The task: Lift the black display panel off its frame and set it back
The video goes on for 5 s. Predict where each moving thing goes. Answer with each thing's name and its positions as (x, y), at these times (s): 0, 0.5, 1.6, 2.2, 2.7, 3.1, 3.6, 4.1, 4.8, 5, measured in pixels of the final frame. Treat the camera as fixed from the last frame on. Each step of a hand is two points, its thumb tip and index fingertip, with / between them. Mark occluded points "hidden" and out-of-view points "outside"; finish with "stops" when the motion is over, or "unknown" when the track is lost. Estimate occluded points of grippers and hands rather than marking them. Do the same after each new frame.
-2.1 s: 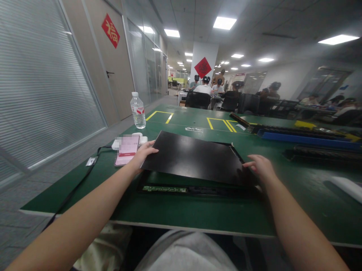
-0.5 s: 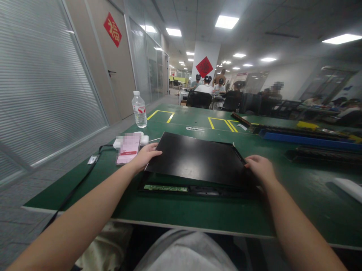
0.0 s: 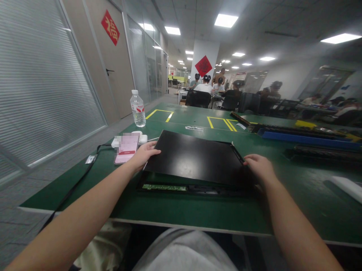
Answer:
left hand: (162, 153)/(163, 144) (162, 149)/(164, 143) (163, 150)/(163, 144) (160, 151)/(160, 148) (160, 155)/(161, 154) (159, 156)/(159, 153) (160, 157)/(159, 152) (165, 170)/(168, 157) (154, 183)/(169, 160) (154, 184)/(170, 160)
right hand: (247, 161)/(244, 159) (245, 167)/(240, 162) (245, 169)/(239, 163) stops

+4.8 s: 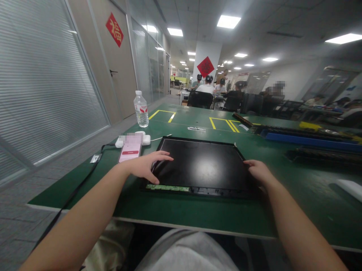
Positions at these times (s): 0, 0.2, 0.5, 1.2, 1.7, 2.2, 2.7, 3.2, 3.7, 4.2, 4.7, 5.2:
left hand: (158, 184)/(172, 160) (157, 184)/(173, 161) (156, 183)/(174, 161) (157, 181)/(174, 162) (161, 158)/(163, 154) (157, 157)/(162, 154) (118, 140)/(115, 134) (119, 149)/(117, 144) (118, 150)/(115, 146) (119, 145)/(113, 140) (146, 151)/(133, 135) (144, 152)/(129, 134)

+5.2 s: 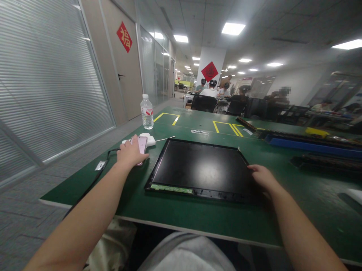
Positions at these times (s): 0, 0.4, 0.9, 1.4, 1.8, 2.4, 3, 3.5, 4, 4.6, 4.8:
black display panel: (202, 165) (202, 165) (202, 165) (203, 163) (203, 163) (203, 162) (202, 160) (201, 158) (200, 159) (206, 149) (211, 153)
left hand: (149, 153)/(135, 135) (169, 157)/(167, 146) (161, 158)/(168, 150) (166, 154)/(163, 146) (165, 152)/(163, 143) (169, 151)/(168, 147) (165, 153)/(171, 144) (170, 154)/(172, 142) (168, 150)/(171, 139) (163, 145)/(164, 131) (164, 143)/(170, 136)
right hand: (254, 176)/(246, 168) (255, 176)/(246, 168) (254, 175)/(246, 168) (254, 175)/(246, 168) (254, 175)/(246, 168) (254, 176)/(246, 169) (252, 175)/(245, 169) (253, 172)/(247, 166) (251, 164)/(248, 161) (258, 158)/(253, 153) (263, 160)/(259, 152)

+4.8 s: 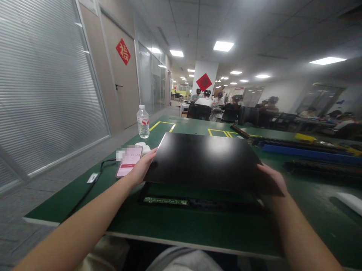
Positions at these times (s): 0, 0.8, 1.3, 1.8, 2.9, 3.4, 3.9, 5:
black display panel: (206, 161) (265, 161) (263, 164) (259, 164) (256, 162) hidden hidden (199, 158)
left hand: (159, 153)/(165, 146) (169, 172)/(171, 164) (170, 172)/(171, 166) (170, 173)/(171, 167) (168, 173)/(169, 165) (167, 171)/(169, 163) (163, 159)/(164, 152) (155, 152)/(156, 140)
right hand: (255, 166)/(251, 159) (280, 169)/(292, 171) (277, 172)/(289, 173) (267, 172)/(273, 173) (266, 176)/(273, 174) unknown

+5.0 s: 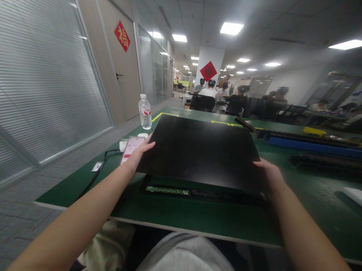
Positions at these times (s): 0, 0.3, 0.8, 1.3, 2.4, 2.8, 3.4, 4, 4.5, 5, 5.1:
black display panel: (203, 150) (204, 147) (205, 144) (205, 153) (204, 157) stops
left hand: (158, 143)/(158, 130) (159, 145)/(157, 130) (160, 146)/(155, 128) (167, 156)/(162, 136) (168, 159)/(166, 141) stops
right hand: (252, 163)/(245, 155) (250, 162)/(246, 154) (249, 162)/(248, 154) (246, 165)/(244, 159) (245, 165)/(243, 159) stops

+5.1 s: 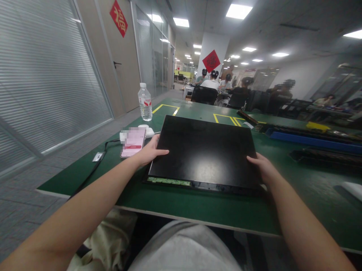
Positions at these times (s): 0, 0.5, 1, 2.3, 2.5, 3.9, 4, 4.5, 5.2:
black display panel: (206, 150) (206, 149) (206, 149) (205, 150) (205, 150) (199, 153) stops

